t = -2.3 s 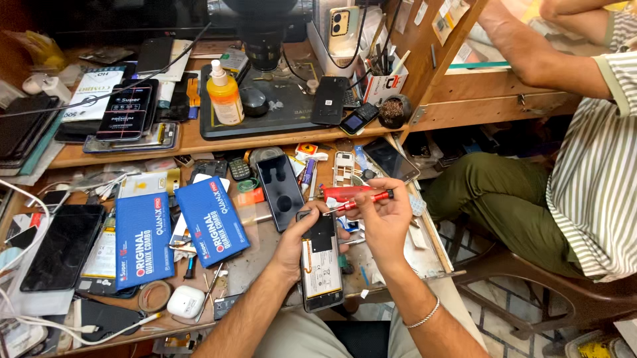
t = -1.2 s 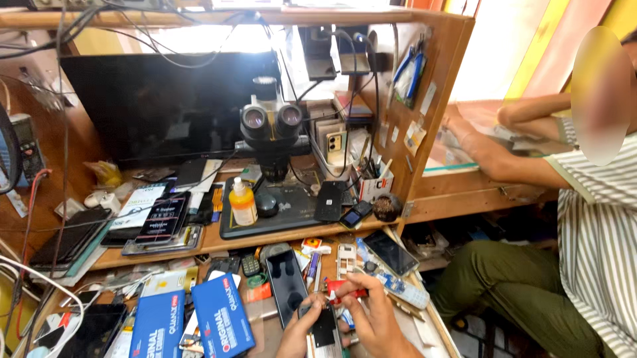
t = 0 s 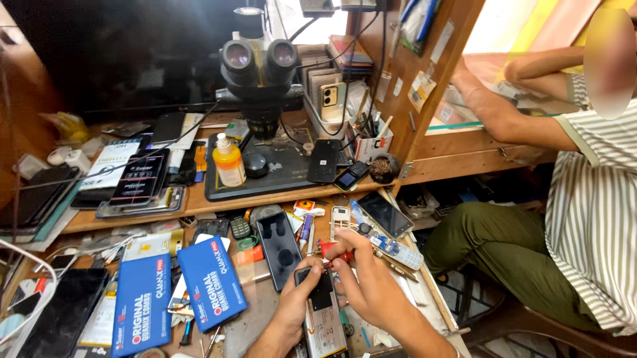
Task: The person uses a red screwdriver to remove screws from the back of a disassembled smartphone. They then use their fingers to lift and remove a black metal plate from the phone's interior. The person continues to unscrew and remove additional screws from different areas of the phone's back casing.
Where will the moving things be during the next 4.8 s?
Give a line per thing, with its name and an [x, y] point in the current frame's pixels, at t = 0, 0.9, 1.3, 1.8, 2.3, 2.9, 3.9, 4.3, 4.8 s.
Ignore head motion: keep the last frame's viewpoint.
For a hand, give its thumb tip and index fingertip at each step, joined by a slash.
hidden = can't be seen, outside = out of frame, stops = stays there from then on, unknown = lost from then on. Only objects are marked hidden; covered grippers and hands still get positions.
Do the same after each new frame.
opened smartphone with exposed battery: [321, 316] [324, 309] [318, 310] [318, 310] [308, 311] [307, 312] [314, 319] [318, 322] [318, 323]
red precision screwdriver: [341, 259] [370, 260] [365, 277] [359, 271] [322, 276] [317, 277] [321, 272] [318, 277] [315, 276]
left hand: [317, 264]/[325, 265] [290, 256]/[331, 265] [296, 257]/[317, 266] [288, 251]/[319, 263] [264, 254]/[307, 262] [266, 253]/[307, 261] [291, 265]/[308, 262] [295, 267]/[315, 262] [293, 263]/[316, 258]
right hand: [338, 267]/[342, 235] [367, 261]/[375, 237] [360, 278]/[367, 253] [357, 276]/[368, 251] [322, 277]/[328, 255] [314, 277]/[318, 258] [308, 282]/[312, 269] [317, 283]/[316, 264] [313, 284]/[314, 263]

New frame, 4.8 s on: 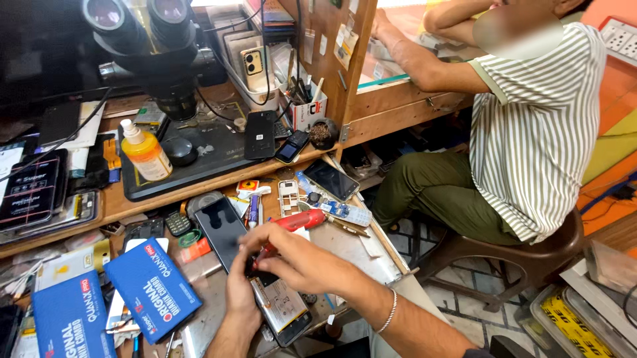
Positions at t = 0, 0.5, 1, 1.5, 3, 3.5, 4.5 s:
opened smartphone with exposed battery: [278, 300] [280, 299] [268, 288] [264, 286] [267, 296] [272, 302] [280, 295]
red precision screwdriver: [261, 258] [256, 263] [246, 266] [353, 233] [338, 256] [311, 237] [306, 232]
left hand: [242, 248]/[266, 238] [237, 249]/[264, 244] [226, 248]/[242, 246] [229, 248]/[236, 250] [246, 248]/[258, 246] [261, 250]/[272, 252] [270, 248]/[277, 248]
right hand: [260, 266]/[257, 245] [257, 267]/[255, 255] [254, 260]/[254, 252] [347, 228]/[357, 219] [328, 258]/[336, 241] [305, 235]/[317, 217] [297, 235]/[309, 214]

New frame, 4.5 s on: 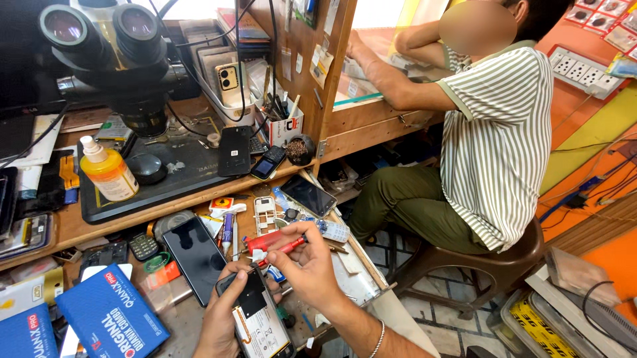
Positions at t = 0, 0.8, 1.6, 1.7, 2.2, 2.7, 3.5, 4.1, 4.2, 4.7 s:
opened smartphone with exposed battery: [255, 320] [256, 321] [247, 318] [247, 318] [246, 317] [242, 317] stops
red precision screwdriver: [282, 252] [277, 257] [263, 262] [263, 263] [252, 263] [269, 257] [263, 264] stops
left hand: [243, 271]/[250, 270] [237, 270]/[248, 269] [226, 269]/[230, 265] [226, 270]/[230, 266] [224, 269]/[228, 264] [191, 270]/[228, 261] stops
right hand: [272, 256]/[284, 233] [266, 262]/[277, 239] [254, 268]/[267, 247] [253, 268]/[267, 248] [248, 270]/[253, 249] [264, 259]/[269, 231] [259, 265]/[259, 240] stops

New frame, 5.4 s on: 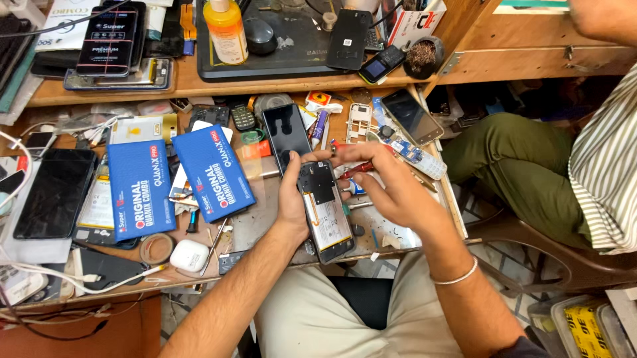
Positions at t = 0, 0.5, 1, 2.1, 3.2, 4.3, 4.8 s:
red precision screwdriver: [354, 171] [355, 169] [354, 169] [354, 164] [413, 205] [379, 163] [366, 168]
left hand: [290, 153]/[327, 155] [288, 153]/[326, 156] [286, 154]/[325, 157] [285, 153]/[324, 153] [312, 160]/[322, 159] [332, 168]/[339, 171] [326, 164]/[330, 164]
right hand: [356, 175]/[354, 158] [350, 175]/[351, 157] [355, 171]/[354, 147] [350, 168]/[352, 159] [404, 207]/[420, 186] [372, 161]/[396, 141] [357, 176]/[374, 164]

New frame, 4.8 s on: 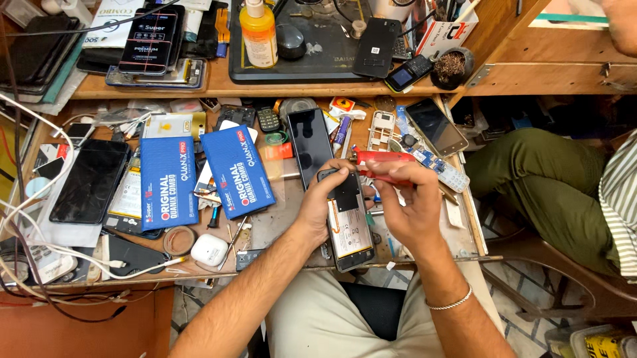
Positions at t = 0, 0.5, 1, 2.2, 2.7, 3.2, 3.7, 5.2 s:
red precision screwdriver: [386, 176] [387, 169] [384, 172] [374, 170] [375, 168] [373, 168] [372, 169] [432, 191]
left hand: [345, 170]/[350, 170] [349, 171]/[352, 173] [312, 155]/[357, 166] [338, 165]/[366, 165] [330, 166]/[365, 168] stops
right hand: [376, 183]/[394, 172] [379, 174]/[395, 148] [376, 177]/[393, 148] [374, 176]/[377, 161] [372, 173]/[373, 154] [370, 173]/[370, 156] [370, 171]/[373, 157] [422, 192]/[443, 173]

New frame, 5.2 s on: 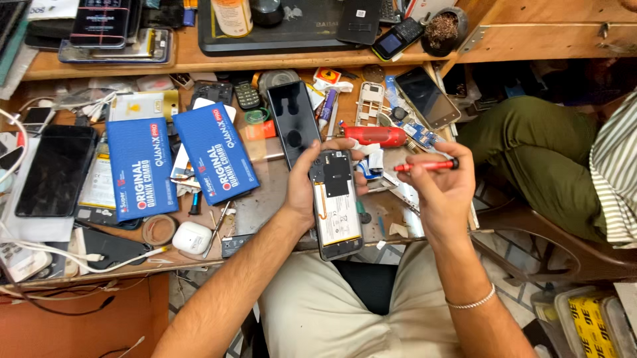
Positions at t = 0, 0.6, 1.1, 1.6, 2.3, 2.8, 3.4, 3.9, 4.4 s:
red precision screwdriver: [424, 166] [393, 147] [393, 148] [393, 150] [375, 145] [376, 144] [373, 143] [367, 147] [376, 141]
left hand: [314, 140]/[350, 144] [315, 141]/[355, 137] [316, 142]/[356, 138] [317, 143]/[356, 138] [311, 143]/[350, 140] [312, 144]/[353, 142] [315, 144]/[354, 142] [311, 143]/[348, 138] [307, 143]/[342, 134]
right hand: [413, 167]/[436, 146] [385, 148]/[410, 125] [385, 147]/[409, 126] [381, 150]/[407, 129] [368, 155]/[370, 142] [371, 148]/[373, 130] [364, 137]/[373, 125] [365, 151]/[368, 143] [380, 142]/[391, 122]

